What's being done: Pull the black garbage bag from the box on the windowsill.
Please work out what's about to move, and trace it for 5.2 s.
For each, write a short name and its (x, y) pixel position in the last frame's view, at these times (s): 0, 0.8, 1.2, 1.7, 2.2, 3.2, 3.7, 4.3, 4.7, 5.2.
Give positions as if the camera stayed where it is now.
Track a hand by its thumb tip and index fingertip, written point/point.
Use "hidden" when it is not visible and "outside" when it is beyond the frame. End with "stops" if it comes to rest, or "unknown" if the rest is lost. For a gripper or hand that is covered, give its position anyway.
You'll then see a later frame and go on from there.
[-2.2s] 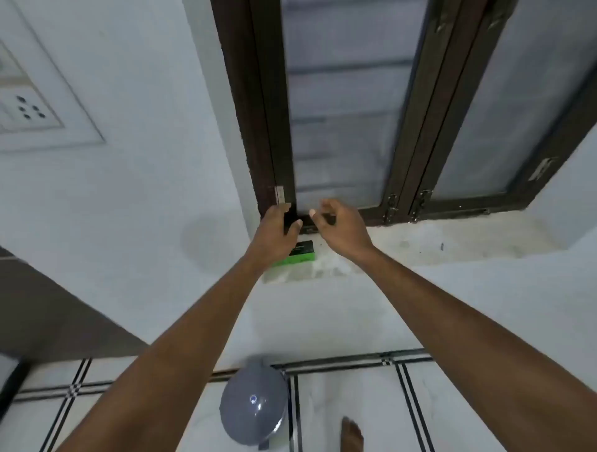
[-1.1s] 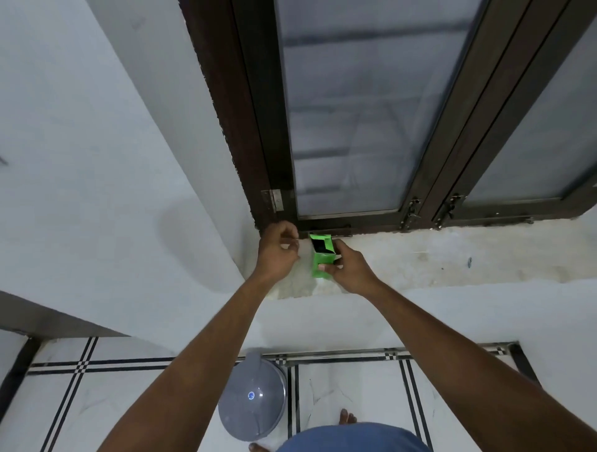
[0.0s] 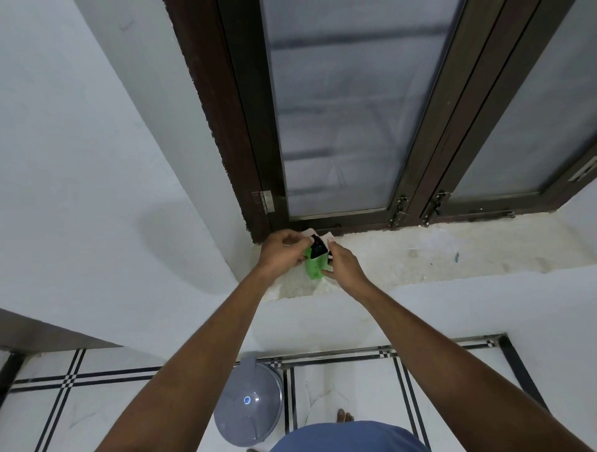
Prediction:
green and black cardboard box: (317, 257) (318, 257) (317, 257) (321, 257) (321, 254) (320, 242) (310, 256) (312, 282) stops
roll of black garbage bags: (318, 247) (316, 248) (308, 247) (310, 245) (307, 236) (282, 223) (280, 245) (310, 235) (302, 245) (280, 243)
left hand: (308, 236)/(306, 237) (299, 254)/(304, 247) (307, 249)/(307, 238) (311, 257)/(309, 244) (311, 245)/(300, 235) (269, 211)/(262, 206) (271, 233)/(268, 232) (306, 226)/(303, 233) (298, 235)/(301, 238) (280, 231)/(290, 234)
right hand: (329, 238)/(318, 245) (303, 261)/(317, 239) (298, 260)/(307, 239) (300, 263)/(304, 236) (299, 259)/(306, 243) (315, 253)/(321, 231) (322, 248)/(319, 239) (305, 256)/(318, 234) (324, 245)/(321, 240) (352, 237)/(348, 235)

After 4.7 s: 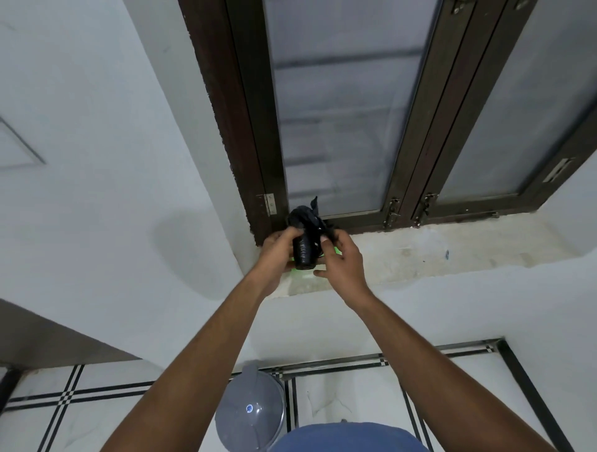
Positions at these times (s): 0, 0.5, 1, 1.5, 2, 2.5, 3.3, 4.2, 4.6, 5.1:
roll of black garbage bags: (304, 240) (284, 238) (282, 233) (278, 234) (280, 238) (283, 239) (284, 242) (284, 241) (284, 223) (286, 220)
single black garbage bag: hidden (331, 229) (339, 223) (338, 224) (338, 237) (319, 236) (330, 241) (328, 282) (316, 262) (322, 258)
left hand: (300, 230)/(303, 235) (284, 227)/(293, 230) (286, 222)/(288, 228) (288, 224)/(284, 226) (292, 227)/(287, 226) (289, 221)/(299, 223) (291, 226)/(291, 223) (294, 220)/(298, 225) (297, 204)/(298, 211) (291, 201)/(298, 205)
right hand: (324, 238)/(322, 235) (350, 232)/(345, 232) (367, 226)/(365, 226) (363, 224)/(363, 226) (349, 233)/(347, 237) (330, 240)/(332, 245) (336, 234)/(335, 241) (328, 241)/(326, 245) (332, 225)/(329, 229) (342, 219)/(338, 224)

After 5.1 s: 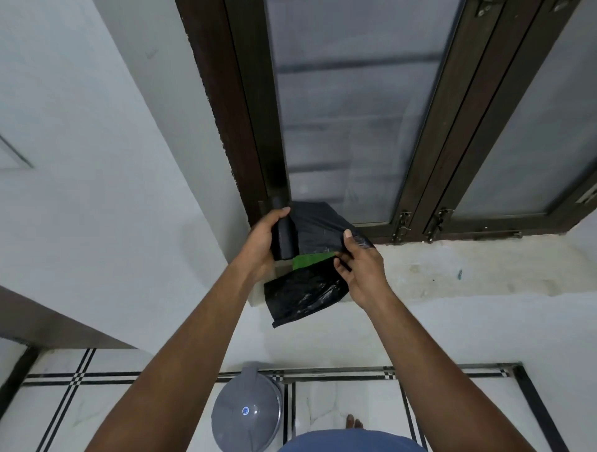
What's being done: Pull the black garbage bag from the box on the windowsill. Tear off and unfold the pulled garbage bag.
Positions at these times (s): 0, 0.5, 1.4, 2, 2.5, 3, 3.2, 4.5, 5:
roll of black garbage bags: (284, 230) (281, 237) (265, 244) (275, 250) (273, 244) (276, 248) (279, 248) (284, 262) (304, 262)
single black garbage bag: (319, 272) (313, 288) (315, 278) (318, 277) (323, 282) (327, 293) (330, 294) (360, 281) (366, 283)
left hand: (289, 211)/(298, 214) (290, 212)/(299, 221) (280, 221)/(291, 229) (296, 218)/(292, 220) (285, 214)/(279, 217) (290, 218)/(283, 218) (292, 219)/(286, 219) (296, 230)/(288, 230) (315, 234)/(307, 235)
right hand: (343, 233)/(340, 237) (328, 244)/(330, 251) (309, 226)/(314, 237) (307, 222)/(305, 226) (311, 217)/(310, 227) (309, 237)/(309, 238) (311, 235)/(312, 237) (364, 240)/(373, 226) (376, 281)/(373, 277)

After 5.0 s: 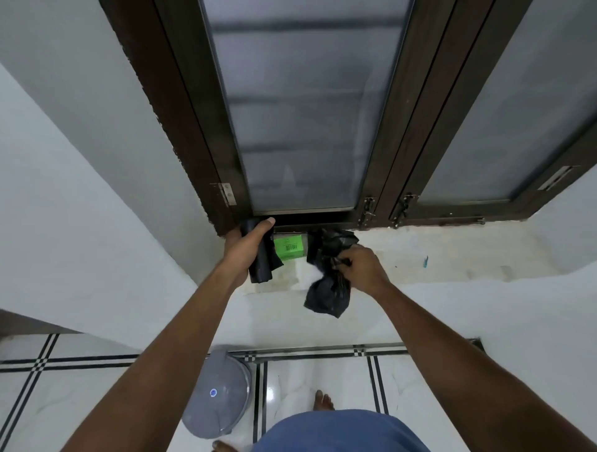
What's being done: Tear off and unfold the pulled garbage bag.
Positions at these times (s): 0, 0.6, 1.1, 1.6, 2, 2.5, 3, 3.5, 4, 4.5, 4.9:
roll of black garbage bags: (260, 251) (273, 252) (271, 240) (263, 248) (274, 257) (270, 261) (269, 259) (252, 267) (251, 270) (250, 252) (254, 256)
single black garbage bag: (329, 270) (340, 266) (349, 259) stops
left hand: (272, 220)/(265, 221) (287, 220)/(274, 227) (268, 209)/(277, 221) (264, 223)/(269, 233) (252, 230)/(251, 235) (256, 240)/(249, 251) (250, 238)/(252, 234) (248, 258)/(251, 240) (235, 282)/(239, 261) (244, 260)/(243, 257) (255, 269)/(242, 232)
right hand: (339, 268)/(336, 264) (337, 250)/(382, 235) (270, 252)/(275, 257) (271, 238)/(270, 227) (262, 245)/(263, 242) (275, 238)/(259, 247) (273, 237)/(255, 245) (253, 257)/(252, 251) (247, 267)/(262, 254) (257, 252)/(261, 241) (261, 260)/(263, 244)

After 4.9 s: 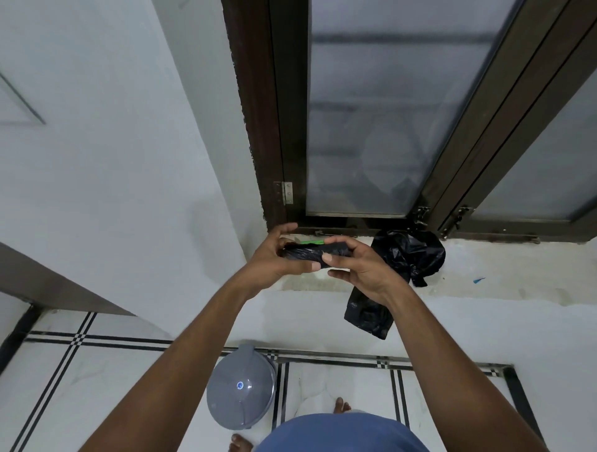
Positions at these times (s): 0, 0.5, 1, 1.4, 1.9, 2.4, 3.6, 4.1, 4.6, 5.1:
green and black cardboard box: (311, 241) (311, 241) (316, 235) (324, 238) (318, 254) (320, 254) (317, 245) (316, 244) (316, 249) (311, 250)
roll of black garbage bags: (315, 253) (303, 258) (271, 268) (286, 252) (290, 228) (303, 239) (311, 242) hidden hidden hidden
left hand: (317, 265)/(303, 229) (308, 263)/(304, 247) (276, 274)/(271, 260) (292, 260)/(287, 243) (298, 234)/(289, 216) (298, 245)/(303, 225) (298, 228)/(295, 221) (300, 222)/(301, 217) (310, 243)/(312, 241) (303, 247)/(306, 238)
right hand: (324, 257)/(323, 242) (315, 242)/(308, 242) (315, 247)/(315, 226) (314, 254)/(323, 221) (296, 257)/(313, 233) (300, 255)/(309, 236) (299, 261)/(316, 234) (309, 244)/(319, 240) (308, 254)/(319, 238) (309, 252)/(317, 235)

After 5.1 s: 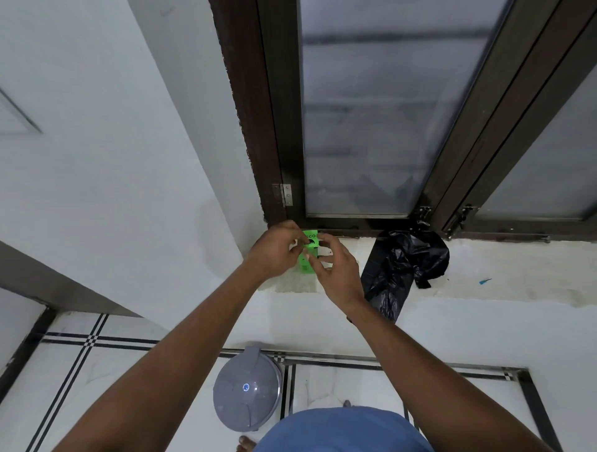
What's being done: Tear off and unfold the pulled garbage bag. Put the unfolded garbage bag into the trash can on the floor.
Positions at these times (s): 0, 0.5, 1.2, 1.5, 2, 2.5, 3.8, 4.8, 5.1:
green and black cardboard box: (309, 252) (308, 251) (307, 249) (309, 249) (307, 252) (304, 252) (284, 261) stops
single black garbage bag: (399, 267) (399, 267) (399, 267) (399, 267) (399, 267) (399, 267) (399, 267) (367, 289) (302, 335)
left hand: (302, 249)/(306, 240) (296, 244)/(302, 238) (298, 242)/(301, 238) (297, 247)/(300, 246) (293, 253)/(297, 246) (290, 257)/(295, 247) (320, 278)/(321, 281) (351, 245)/(352, 261) (298, 325)/(291, 329)
right hand: (308, 253)/(316, 236) (306, 252)/(317, 227) (306, 252)/(319, 229) (312, 250)/(315, 241) (315, 253)/(316, 250) (307, 262)/(311, 240) (344, 263)/(345, 264) (362, 288)/(359, 286) (327, 315)/(322, 315)

